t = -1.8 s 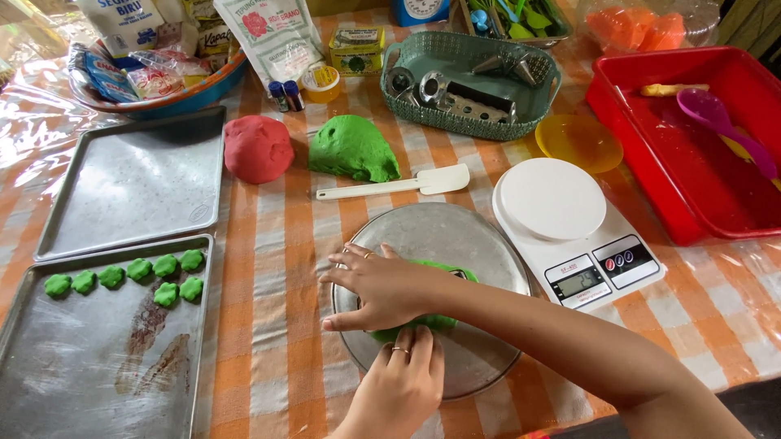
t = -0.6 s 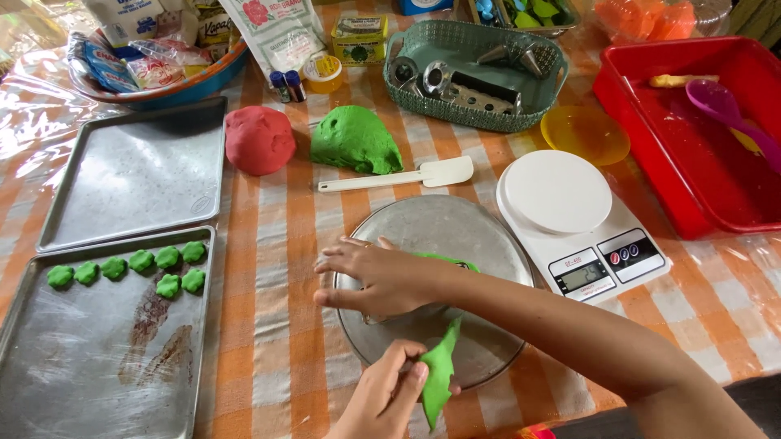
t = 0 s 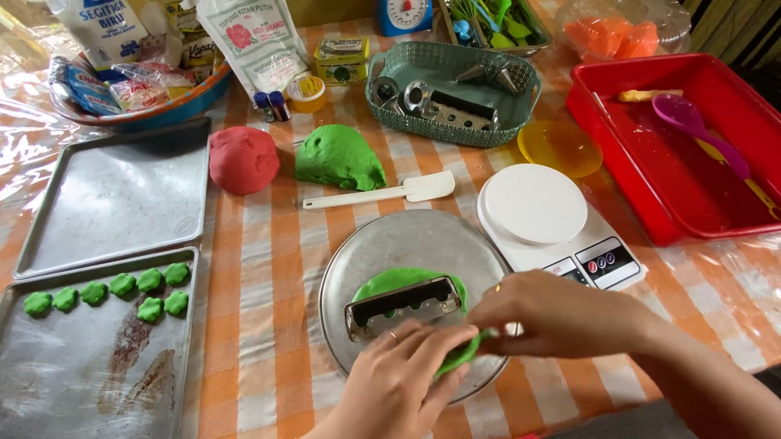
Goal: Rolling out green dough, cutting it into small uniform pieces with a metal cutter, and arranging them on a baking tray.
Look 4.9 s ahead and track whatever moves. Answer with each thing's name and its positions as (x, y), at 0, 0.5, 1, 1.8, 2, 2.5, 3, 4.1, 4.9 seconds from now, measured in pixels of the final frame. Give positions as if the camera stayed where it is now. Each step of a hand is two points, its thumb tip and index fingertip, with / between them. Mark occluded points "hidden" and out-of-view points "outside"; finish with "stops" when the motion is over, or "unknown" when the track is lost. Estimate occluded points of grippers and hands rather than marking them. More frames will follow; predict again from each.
metal cutter with black handle: (403, 309) (417, 297) (417, 300) (378, 296) (370, 299) (365, 298) (359, 300) (364, 298) (394, 280)
green dough sheet scraps: (454, 348) (466, 279) (443, 270) (373, 268) (362, 276) (317, 218) (366, 243) (291, 238) (417, 221)
left hand: (460, 364)/(468, 329) (408, 267)/(402, 252) (400, 270)/(397, 267) (381, 249)/(379, 241) (366, 238)/(372, 228) (314, 201)/(310, 180) (389, 263)/(379, 232) (308, 217)/(304, 193) (382, 263)/(348, 171)
right hand: (476, 351)/(457, 345) (490, 296)/(454, 262) (456, 270)/(449, 260) (376, 251)/(366, 251) (353, 243)/(340, 235) (351, 250)/(338, 221) (354, 244)/(339, 211) (344, 251)/(340, 220) (395, 206)/(376, 187)

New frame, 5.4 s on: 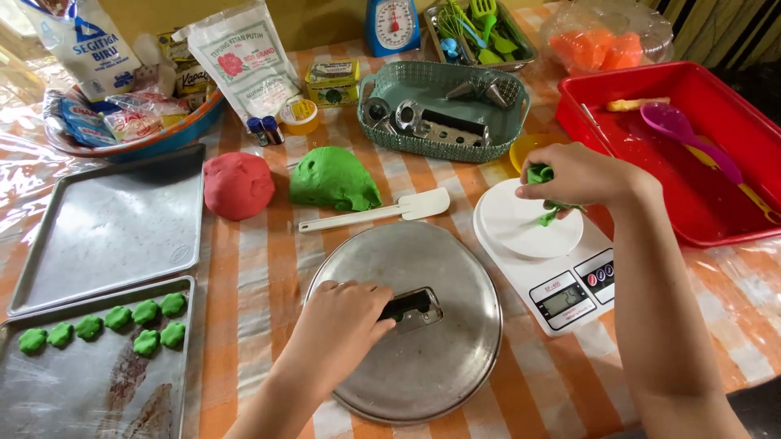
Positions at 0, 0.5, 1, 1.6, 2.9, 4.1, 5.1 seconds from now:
metal cutter with black handle: (398, 311) (396, 310) (394, 311) (393, 306) (355, 267) (381, 271) (367, 281)
green dough sheet scraps: (544, 193) (522, 221) stops
left hand: (389, 324)/(373, 320) (385, 324)/(369, 324) (378, 321)/(369, 319) (373, 313)/(364, 317) (345, 287)/(331, 274) (365, 275)/(360, 259) (335, 340)/(343, 327)
right hand: (519, 192)/(527, 187) (501, 205)/(505, 179) (499, 208)/(501, 180) (499, 209)/(500, 183) (470, 247)/(467, 213) (399, 276)/(400, 256) (415, 306)/(397, 330)

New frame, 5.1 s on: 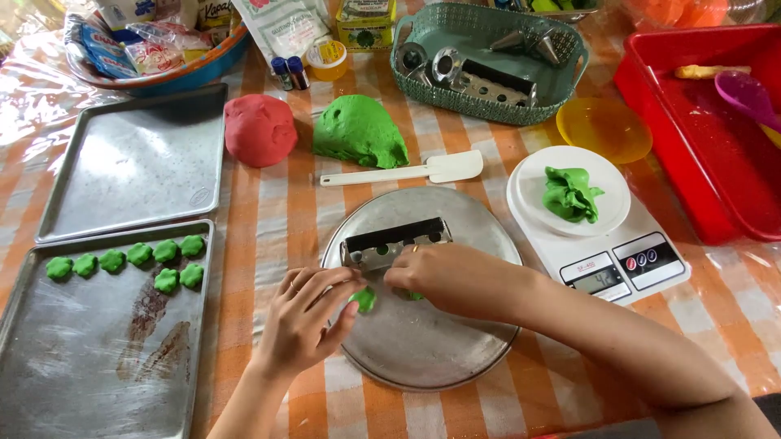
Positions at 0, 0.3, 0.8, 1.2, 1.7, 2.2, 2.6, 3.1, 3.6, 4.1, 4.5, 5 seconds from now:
green flower-shaped dough piece: (415, 295) (415, 295) (415, 295) (415, 295) (415, 295) (413, 293) (411, 291) (407, 296) (414, 293) (419, 291) (387, 304) (342, 284)
left hand: (354, 300)/(363, 288) (353, 299)/(362, 286) (351, 299)/(359, 286) (350, 299)/(359, 285) (351, 299)/(359, 285) (351, 299)/(359, 285) (352, 299)/(359, 284) (349, 296)/(357, 283) (349, 292)/(357, 281) (346, 288)/(355, 277) (380, 321)/(368, 282) (348, 290)/(342, 276)
right hand: (438, 274)/(417, 296) (444, 269)/(425, 294) (441, 264)/(424, 290) (433, 263)/(427, 289) (436, 266)/(423, 293) (435, 276)/(418, 302) (438, 265)/(427, 293) (449, 274)/(421, 298) (420, 273)/(399, 285) (438, 281)/(424, 281) (393, 307)/(397, 302) (378, 295)/(364, 275)

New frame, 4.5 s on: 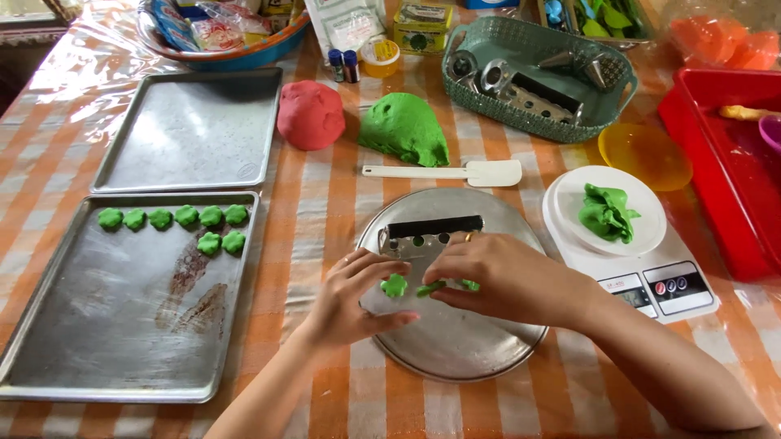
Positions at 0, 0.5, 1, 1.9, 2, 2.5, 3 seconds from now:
green flower-shaped dough piece: (431, 288) (387, 266) (174, 232) (183, 241) stops
left hand: (417, 306)/(409, 268) (387, 273)/(382, 260) (176, 228)/(167, 226) (158, 230)/(156, 231) (168, 223)/(167, 214) (436, 291)/(447, 283) (408, 266)/(417, 264)
right hand: (431, 294)/(435, 290) (421, 279)/(409, 259) (449, 244)/(451, 239) (475, 233)/(476, 228) (491, 235)/(487, 230) (484, 287)/(469, 282) (486, 280)/(476, 281)

